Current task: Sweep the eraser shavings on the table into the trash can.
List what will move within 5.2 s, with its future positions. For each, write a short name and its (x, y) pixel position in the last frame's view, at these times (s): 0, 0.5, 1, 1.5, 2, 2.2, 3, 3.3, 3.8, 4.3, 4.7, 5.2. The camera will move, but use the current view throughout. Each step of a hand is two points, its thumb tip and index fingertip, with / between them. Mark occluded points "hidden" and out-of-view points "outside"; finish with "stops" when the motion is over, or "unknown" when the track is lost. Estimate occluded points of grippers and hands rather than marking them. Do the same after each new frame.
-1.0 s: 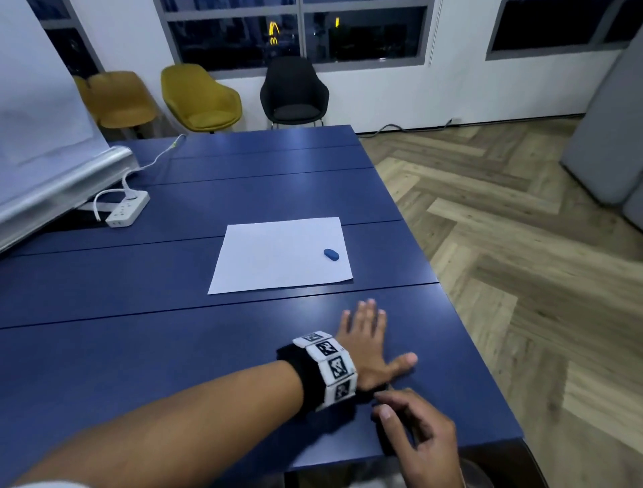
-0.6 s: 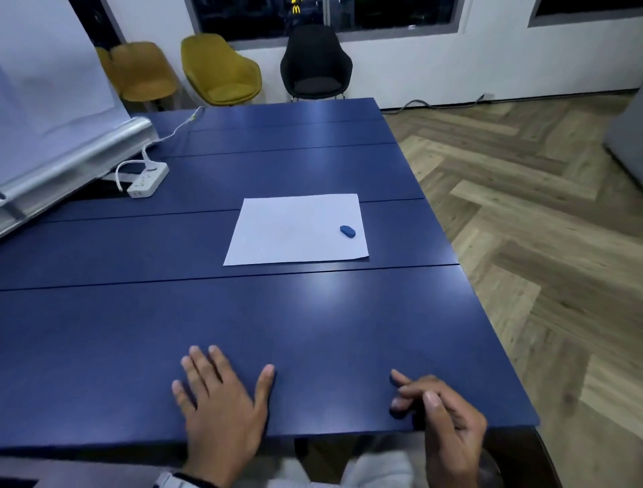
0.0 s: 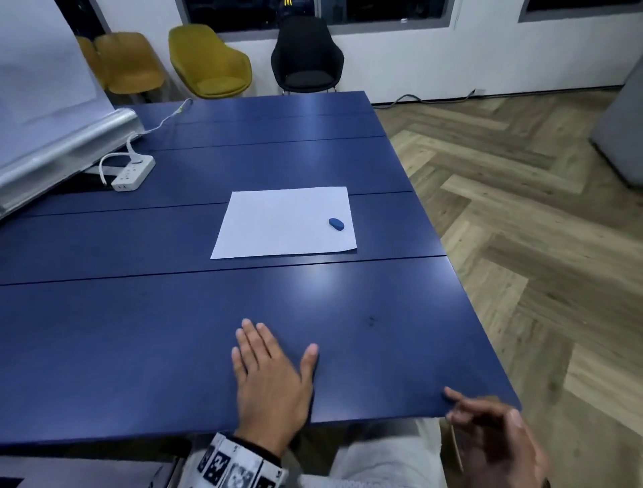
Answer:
brown trash can: (516, 451) (516, 451) (516, 451) (516, 451) (516, 451) (516, 451) (516, 451) (516, 451) (516, 451) (502, 451) (501, 453) (539, 465)
left hand: (317, 342)/(261, 327) (407, 362)/(345, 315) (423, 348)/(386, 291) (472, 348)/(434, 292) (489, 357)/(426, 304) (453, 305)/(404, 267) (448, 367)/(369, 315) (475, 363)/(413, 303) (489, 363)/(425, 301) (414, 372)/(401, 276) (371, 363)/(387, 269) (407, 372)/(406, 290)
right hand: (486, 408)/(457, 410) (477, 415)/(450, 409) (458, 416)/(436, 416) (455, 417)/(436, 418) (446, 416)/(432, 423) (450, 412)/(433, 424) (447, 420)/(436, 431) (511, 434)/(474, 434) (594, 443)/(576, 444) (503, 483)/outside outside (553, 472)/(544, 487)

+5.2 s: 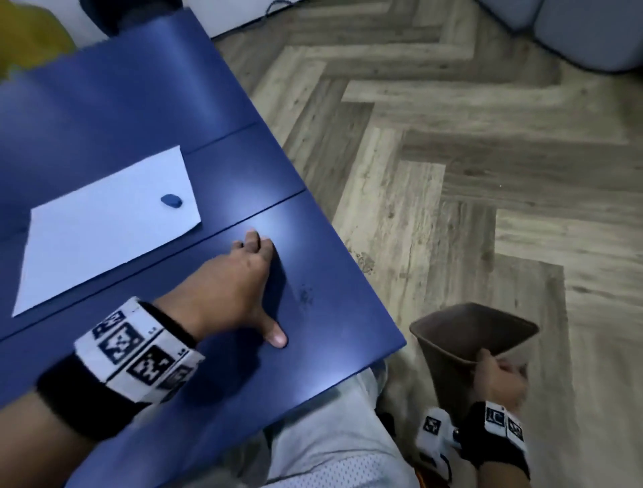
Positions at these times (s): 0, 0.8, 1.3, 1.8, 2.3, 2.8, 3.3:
brown trash can: (470, 347) (424, 320) (419, 333) (415, 336) (408, 348) (413, 346) (403, 344)
left hand: (283, 352)/(267, 250) (486, 380)/(403, 268) (390, 340)/(327, 261) (255, 335)/(192, 331) (291, 325)/(226, 301) (385, 349)/(319, 275) (303, 351)/(255, 297)
right hand: (481, 350)/(478, 366) (465, 349)/(490, 384) (465, 363)/(490, 393) (462, 370)/(483, 397) (458, 377)/(483, 405) (456, 372)/(482, 407) (451, 367)/(476, 400)

